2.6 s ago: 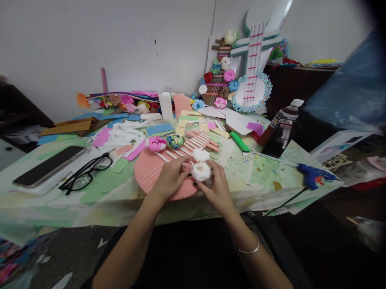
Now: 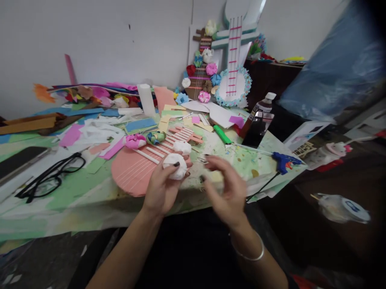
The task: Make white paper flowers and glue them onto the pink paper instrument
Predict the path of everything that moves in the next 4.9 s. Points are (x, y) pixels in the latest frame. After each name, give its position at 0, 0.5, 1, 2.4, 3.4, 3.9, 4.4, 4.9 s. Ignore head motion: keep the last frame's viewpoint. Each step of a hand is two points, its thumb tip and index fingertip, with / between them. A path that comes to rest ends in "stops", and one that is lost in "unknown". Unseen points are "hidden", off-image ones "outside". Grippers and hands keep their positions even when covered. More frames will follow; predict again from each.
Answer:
white paper flower: (175, 166) (166, 171) (147, 172) (210, 161) (172, 162) (175, 165) (172, 164) (177, 168)
blue hot glue gun: (285, 161) (284, 157) hidden (306, 151) (218, 176) (219, 173) (223, 172) (221, 170)
left hand: (177, 162)/(180, 154) (157, 158)/(172, 155) (136, 158)/(156, 157) (221, 159)/(226, 157) (163, 151)/(180, 151) (168, 152)/(180, 152) (164, 151)/(175, 150) (170, 154)/(180, 153)
right hand: (212, 175)/(215, 158) (274, 160)/(295, 158) unknown

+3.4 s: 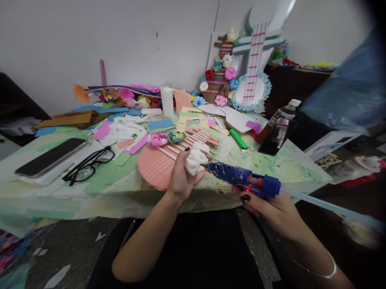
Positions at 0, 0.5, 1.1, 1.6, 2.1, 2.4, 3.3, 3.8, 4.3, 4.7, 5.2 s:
white paper flower: (195, 161) (198, 164) (196, 163) (200, 167) (197, 165) (191, 164) (175, 162) stops
blue hot glue gun: (244, 178) (244, 175) (248, 175) (247, 173) (254, 171) (247, 164) (220, 164) (221, 157) (225, 156) (202, 160) (189, 165)
left hand: (189, 150)/(204, 152) (192, 152)/(203, 153) (189, 150)/(199, 150) (195, 153)/(203, 154) (192, 153)/(202, 154) (185, 154)/(195, 153) (163, 144)/(165, 145) (212, 208)/(214, 222) (215, 213)/(205, 226) (220, 228)/(228, 249) (267, 213)/(273, 184)
right hand: (241, 196)/(234, 195) (239, 190)/(249, 205) (241, 189)/(249, 202) (240, 189)/(247, 204) (235, 190)/(238, 180) (230, 179)/(240, 173) (215, 176)/(222, 175) (220, 168)/(222, 167) (224, 168)/(222, 166) (202, 172)/(203, 170) (200, 185)/(197, 188)

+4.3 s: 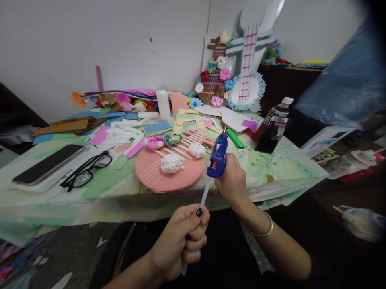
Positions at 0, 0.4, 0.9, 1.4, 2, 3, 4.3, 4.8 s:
white paper flower: (172, 164) (172, 164) (172, 164) (172, 164) (174, 163) (177, 165) stops
blue hot glue gun: (218, 156) (198, 160) (192, 164) (190, 159) (195, 160) (219, 179) hidden (226, 192)
left hand: (209, 212)/(200, 226) (213, 227)/(221, 248) (255, 210)/(260, 181) (173, 189)/(170, 164) (179, 168)/(162, 150) (188, 173)/(172, 152) (192, 171)/(182, 153) (188, 171)/(180, 151)
right hand: (219, 168)/(218, 166) (197, 173)/(198, 171) (195, 185)/(192, 189) (183, 175)/(188, 184) (186, 176)/(192, 183) (207, 194)/(199, 199) unknown

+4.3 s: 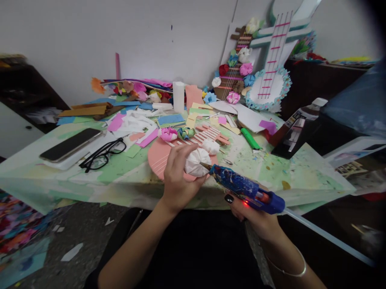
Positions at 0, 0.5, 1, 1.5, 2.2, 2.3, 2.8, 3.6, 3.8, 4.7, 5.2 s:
blue hot glue gun: hidden (245, 195) (249, 197) (250, 190) (251, 178) (249, 178) (236, 185) (250, 187) (254, 185) (247, 185) (246, 195)
left hand: (207, 168)/(200, 148) (203, 167)/(198, 146) (210, 173)/(201, 148) (209, 174)/(200, 150) (201, 171)/(199, 150) (201, 171)/(200, 151) (203, 172)/(201, 151) (204, 172)/(194, 150) (205, 174)/(195, 151) (205, 176)/(198, 153) (204, 171)/(193, 151)

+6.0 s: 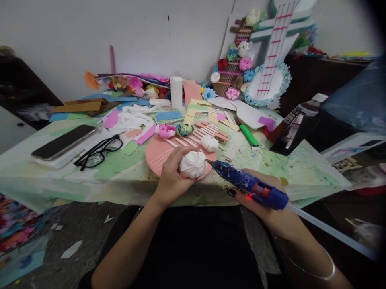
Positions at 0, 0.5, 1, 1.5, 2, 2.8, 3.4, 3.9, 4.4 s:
white paper flower: (193, 165) (196, 166) (197, 166) (198, 167) (198, 168) (197, 167) (192, 161) (166, 155) (171, 156)
blue hot glue gun: (249, 184) (246, 182) (243, 186) (239, 191) (245, 183) (236, 190) (263, 179) hidden hidden
left hand: (202, 173)/(199, 153) (201, 174)/(202, 154) (204, 173)/(205, 155) (197, 174)/(205, 156) (204, 172)/(207, 157) (199, 174)/(204, 156) (201, 173)/(194, 152) (162, 157)/(167, 150) (163, 151)/(178, 145)
right hand: (232, 190)/(240, 194) (231, 189)/(238, 192) (228, 192)/(233, 195) (226, 198)/(236, 202) (230, 192)/(235, 193) (225, 197)/(231, 200) (239, 185)/(249, 184) unknown

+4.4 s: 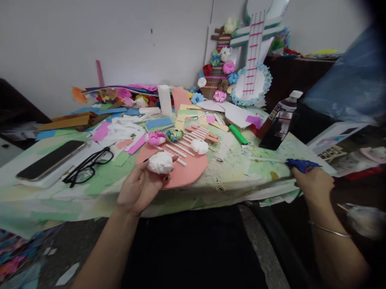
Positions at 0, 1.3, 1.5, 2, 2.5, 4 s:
white paper flower: (160, 163) (166, 162) (173, 163) (198, 156) (200, 157) (203, 157)
pink paper instrument: (175, 152) (175, 151) (174, 150) (185, 132) stops
left hand: (151, 159)/(166, 152) (160, 160)/(168, 153) (172, 163)/(173, 153) (200, 165)/(190, 139) (203, 164)/(192, 144) (202, 163)/(197, 150)

